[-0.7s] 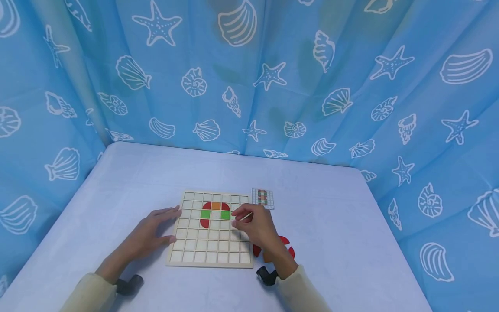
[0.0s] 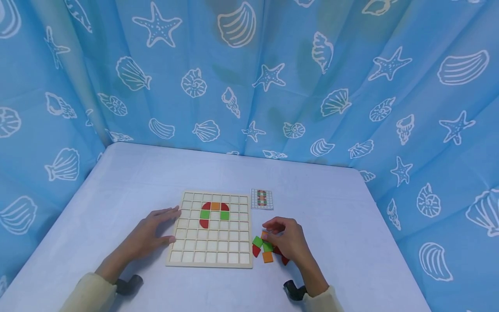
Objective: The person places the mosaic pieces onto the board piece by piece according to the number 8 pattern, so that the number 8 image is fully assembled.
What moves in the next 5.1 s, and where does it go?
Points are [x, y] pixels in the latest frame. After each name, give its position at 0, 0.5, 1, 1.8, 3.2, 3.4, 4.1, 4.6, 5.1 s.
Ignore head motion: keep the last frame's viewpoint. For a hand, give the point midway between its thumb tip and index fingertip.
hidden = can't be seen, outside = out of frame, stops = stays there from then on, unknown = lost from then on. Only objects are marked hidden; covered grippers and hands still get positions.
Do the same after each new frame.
orange square tile: [264, 235] [266, 234] [263, 235] [233, 225] [214, 223] stops
right hand: [266, 228] [269, 231] [266, 229] [237, 219] [229, 216] [241, 217] [277, 226] [286, 233] [285, 235]

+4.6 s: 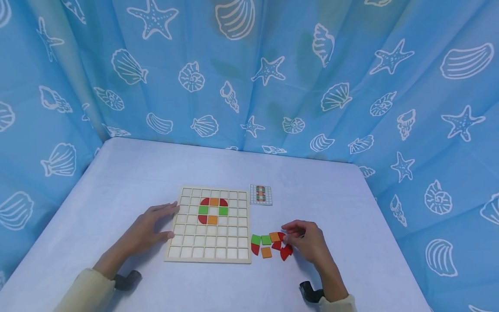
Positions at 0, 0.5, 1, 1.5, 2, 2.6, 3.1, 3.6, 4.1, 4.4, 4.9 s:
red quarter-circle tile: [281, 236] [284, 235] [271, 229] [246, 223] [227, 221] [222, 220] stops
right hand: [286, 229] [284, 232] [275, 224] [251, 219] [233, 216] [228, 216] [232, 214] [256, 218] [278, 227] [282, 235] [282, 241]

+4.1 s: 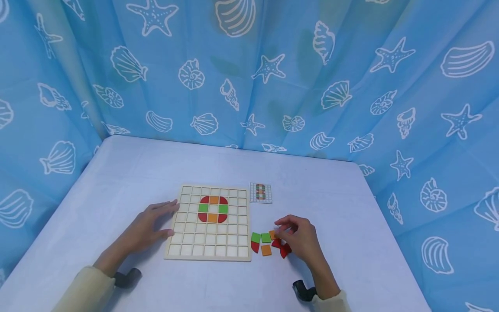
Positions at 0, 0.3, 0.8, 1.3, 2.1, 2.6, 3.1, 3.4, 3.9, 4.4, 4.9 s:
red quarter-circle tile: [276, 244] [276, 244] [276, 244] [265, 234] [225, 228] [208, 227] [201, 228] stops
right hand: [278, 225] [282, 233] [282, 239] [270, 228] [232, 222] [216, 221] [210, 222] [209, 223] [218, 222] [259, 222] [275, 230]

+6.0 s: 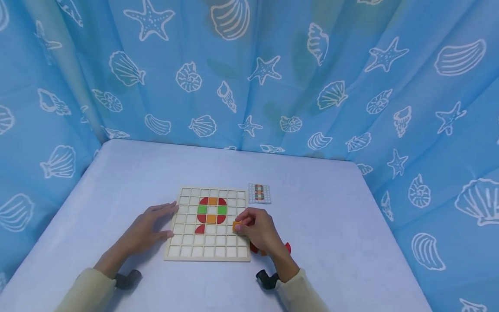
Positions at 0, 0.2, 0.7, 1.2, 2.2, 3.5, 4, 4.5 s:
orange square tile: [237, 227] [237, 224] [230, 231] [218, 233] [213, 234] stops
right hand: [241, 221] [241, 220] [233, 225] [223, 226] [219, 228] [263, 231] [287, 242] [287, 245]

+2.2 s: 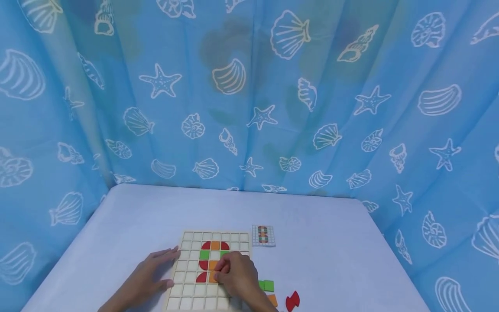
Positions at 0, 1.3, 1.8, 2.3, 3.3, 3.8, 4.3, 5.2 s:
red quarter-circle tile: [296, 298] [296, 298] [296, 298] [296, 295] [283, 279] [263, 270] [252, 270] [229, 273]
right hand: [220, 270] [266, 273] [293, 285] [293, 289] [284, 272] [265, 261] [256, 264] [236, 268]

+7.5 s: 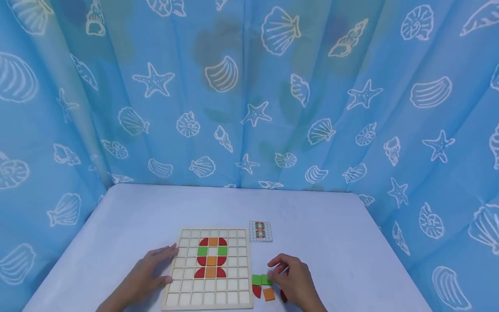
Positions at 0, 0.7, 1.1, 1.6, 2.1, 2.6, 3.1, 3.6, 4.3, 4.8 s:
green square tile: [267, 280] [266, 279] [262, 273] [243, 275] [222, 279] [208, 282] [200, 284] stops
right hand: [271, 266] [270, 273] [266, 267] [248, 268] [228, 272] [215, 274] [209, 277] [205, 277] [237, 268] [262, 273]

